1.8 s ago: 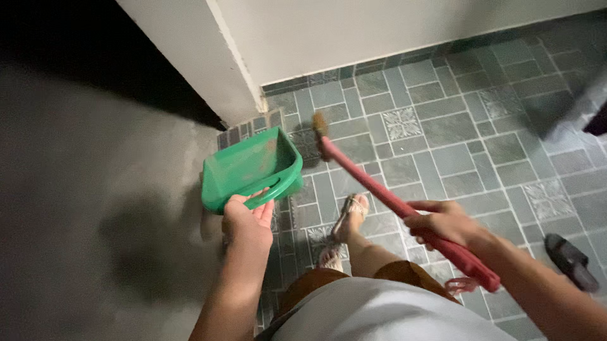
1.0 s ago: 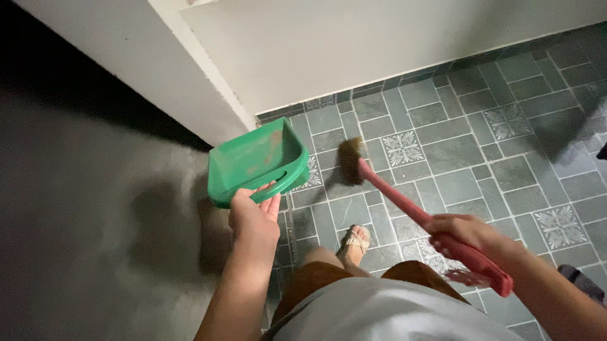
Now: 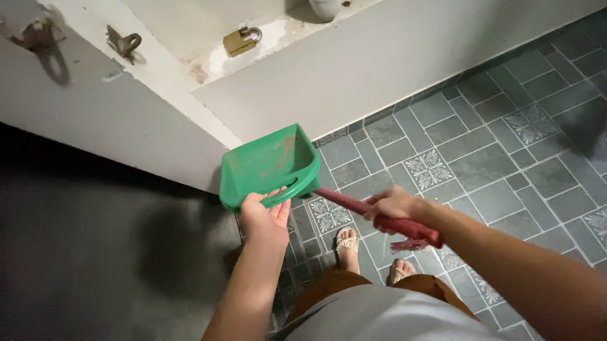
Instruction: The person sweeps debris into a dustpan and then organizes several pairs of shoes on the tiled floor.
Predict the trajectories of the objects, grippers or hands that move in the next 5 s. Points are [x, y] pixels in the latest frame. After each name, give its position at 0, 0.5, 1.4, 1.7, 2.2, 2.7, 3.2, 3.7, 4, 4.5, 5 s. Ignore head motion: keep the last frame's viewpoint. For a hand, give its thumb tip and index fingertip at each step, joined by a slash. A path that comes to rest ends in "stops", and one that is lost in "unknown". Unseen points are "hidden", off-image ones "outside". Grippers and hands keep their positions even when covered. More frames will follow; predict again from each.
green dustpan: [269, 167] [270, 142] [366, 134] [385, 132] [408, 139] [426, 88] [438, 49] [459, 41] [480, 36] [505, 13] [531, 11]
red-handled broom: [355, 206] [400, 185] [476, 258] [486, 275] [587, 307] [485, 184] [519, 137] outside outside [561, 104] outside
left hand: [261, 193]/[266, 185] [259, 165]/[267, 159] [347, 153]/[355, 150] [364, 154]/[372, 148] [387, 158]/[395, 152] [405, 106]/[413, 105] [420, 64]/[425, 65] [440, 56]/[444, 59] [459, 51]/[465, 53] [488, 31]/[487, 37] [521, 28]/[510, 36]
right hand: [368, 218]/[364, 208] [420, 200]/[420, 209] [492, 289]/[489, 282] [513, 316]/[506, 305] outside [510, 213]/[493, 198] [548, 149]/[533, 154] outside outside [599, 115]/[568, 119] outside

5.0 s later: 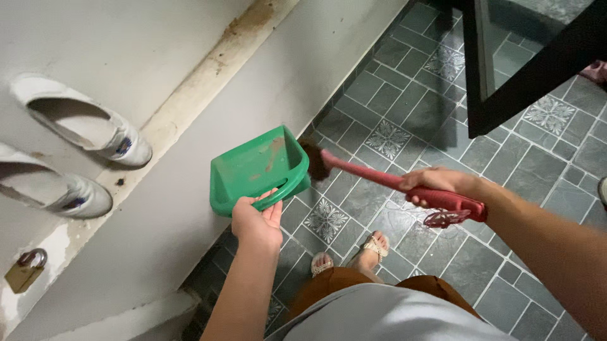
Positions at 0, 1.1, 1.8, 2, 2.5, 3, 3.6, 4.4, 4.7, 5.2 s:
green dustpan: [259, 170] [297, 115] [310, 58] [314, 55] [321, 43] [326, 49] [320, 48] [413, 34] [468, 41] [502, 63]
red-handled broom: [381, 178] [392, 152] [435, 121] [424, 101] [405, 90] [420, 89] [407, 103] [552, 132] [593, 165] outside
black-framed glass door: [522, 47] [522, 47] [522, 47] [522, 47] [522, 47] [522, 47] [522, 47] [522, 47] [522, 47] outside
left hand: [252, 199]/[258, 193] [284, 136]/[293, 131] [296, 81]/[303, 83] [300, 77]/[309, 78] [305, 64]/[312, 66] [310, 68]/[319, 71] [305, 68]/[311, 71] [390, 49]/[391, 54] [441, 55]/[441, 58] [475, 75]/[477, 75]
right hand: [408, 187]/[405, 187] [402, 154]/[396, 162] [449, 135]/[445, 143] [437, 117]/[431, 121] [415, 100]/[413, 108] [427, 101]/[421, 105] [416, 112]/[412, 121] [580, 136]/[559, 150] outside/[603, 183] outside

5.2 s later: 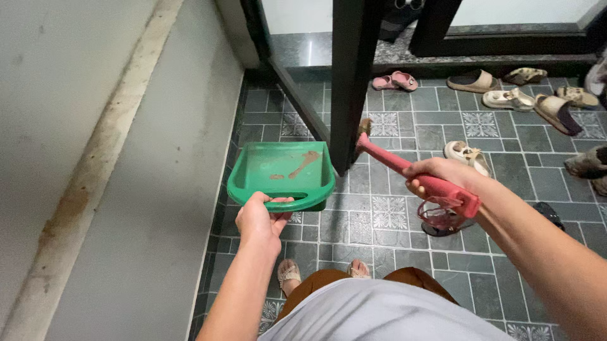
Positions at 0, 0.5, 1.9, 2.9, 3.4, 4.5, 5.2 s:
green dustpan: [282, 175] [267, 194] [237, 217] [210, 218] [222, 207] [211, 137] [240, 108]
red-handled broom: [398, 165] [393, 179] [329, 196] [293, 181] [290, 163] [291, 127] [346, 67]
black-framed glass door: [318, 62] [316, 71] [229, 85] [188, 101] [194, 99] [185, 51] [185, 51]
left hand: [266, 196]/[272, 191] [254, 215]/[260, 213] [229, 232]/[233, 225] [202, 234]/[206, 226] [213, 222]/[215, 216] [216, 149]/[212, 149] [244, 117]/[240, 121]
right hand: [406, 173]/[407, 179] [397, 197]/[393, 194] [339, 213]/[330, 207] [303, 190]/[296, 191] [301, 168]/[296, 174] [309, 118]/[299, 127] [363, 56]/[360, 65]

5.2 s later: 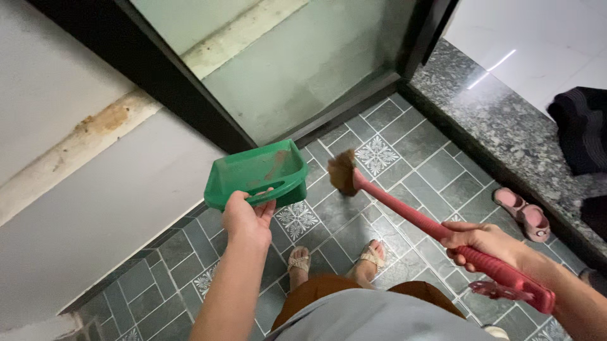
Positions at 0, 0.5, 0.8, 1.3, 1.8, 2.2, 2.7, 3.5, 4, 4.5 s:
green dustpan: [257, 175] [271, 167] [262, 180] [282, 172] [315, 151] [311, 154] [320, 157] [305, 150] [328, 132] [345, 130]
red-handled broom: [419, 220] [372, 227] [363, 207] [414, 165] [431, 195] [403, 212] [462, 230] [402, 206] [427, 152] [448, 138]
left hand: [247, 193]/[249, 185] [260, 185]/[261, 178] [252, 199]/[252, 194] [270, 187]/[271, 182] [301, 164]/[304, 159] [299, 167]/[300, 161] [307, 171]/[308, 167] [294, 165]/[296, 161] [316, 147]/[316, 144] [333, 142]/[334, 142]
right hand: [443, 238]/[440, 229] [402, 251]/[392, 234] [382, 219]/[377, 212] [423, 185]/[426, 193] [449, 223]/[446, 214] [422, 234]/[418, 222] [488, 268]/[489, 257] [426, 226]/[420, 210] [451, 171]/[450, 165] [458, 155]/[458, 161]

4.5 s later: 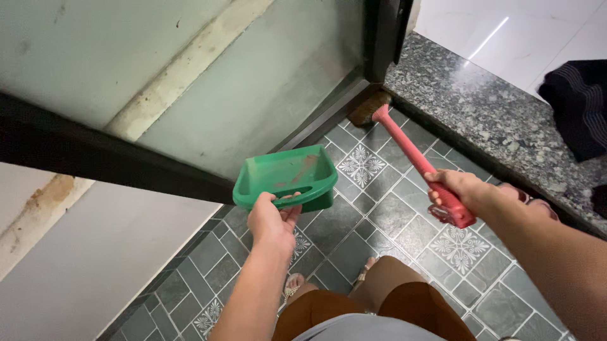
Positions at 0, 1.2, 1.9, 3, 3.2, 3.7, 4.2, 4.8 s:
green dustpan: [285, 178] [210, 161] [207, 188] [152, 253] [158, 246] [167, 232] [155, 260] [124, 274]
red-handled broom: [415, 157] [298, 208] [307, 299] outside outside outside outside outside
left hand: [272, 196]/[276, 192] [188, 167]/[203, 166] [182, 190]/[201, 188] [126, 252]/[146, 246] [133, 243]/[151, 240] [144, 225]/[163, 223] [132, 251]/[154, 248] [101, 266]/[124, 263]
right hand: [428, 176]/[430, 182] [294, 235]/[303, 227] [283, 339]/[304, 329] outside outside outside outside outside

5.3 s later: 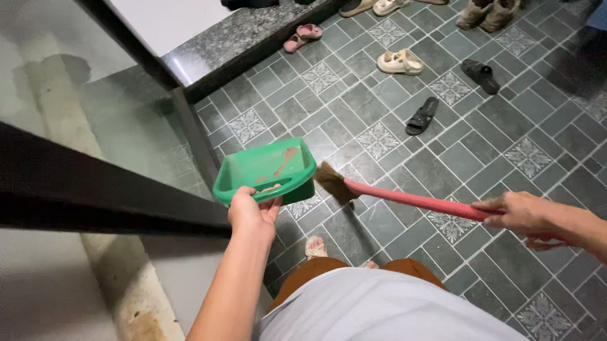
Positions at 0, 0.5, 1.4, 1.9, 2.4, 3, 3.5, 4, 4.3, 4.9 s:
green dustpan: [266, 172] [271, 163] [271, 169] [251, 157] [234, 140] [225, 100] [246, 64] [225, 38] [196, 22] [186, 5]
red-handled broom: [427, 203] [425, 222] [433, 197] [405, 197] [401, 162] [330, 120] [401, 95] [322, 62] [271, 45] [277, 36]
left hand: [251, 189]/[257, 183] [257, 180]/[262, 175] [256, 184]/[260, 177] [238, 175]/[239, 170] [221, 158]/[225, 155] [214, 111]/[218, 110] [237, 75]/[239, 77] [216, 47]/[221, 49] [187, 31]/[193, 36] [175, 13]/[183, 20]
right hand: [487, 223]/[474, 206] [486, 245]/[470, 224] [498, 228]/[484, 206] [458, 215]/[446, 199] [449, 188]/[445, 173] [358, 128]/[353, 123] [442, 106]/[438, 98] [347, 68]/[341, 65] [285, 46]/[281, 47] [287, 32]/[286, 35]

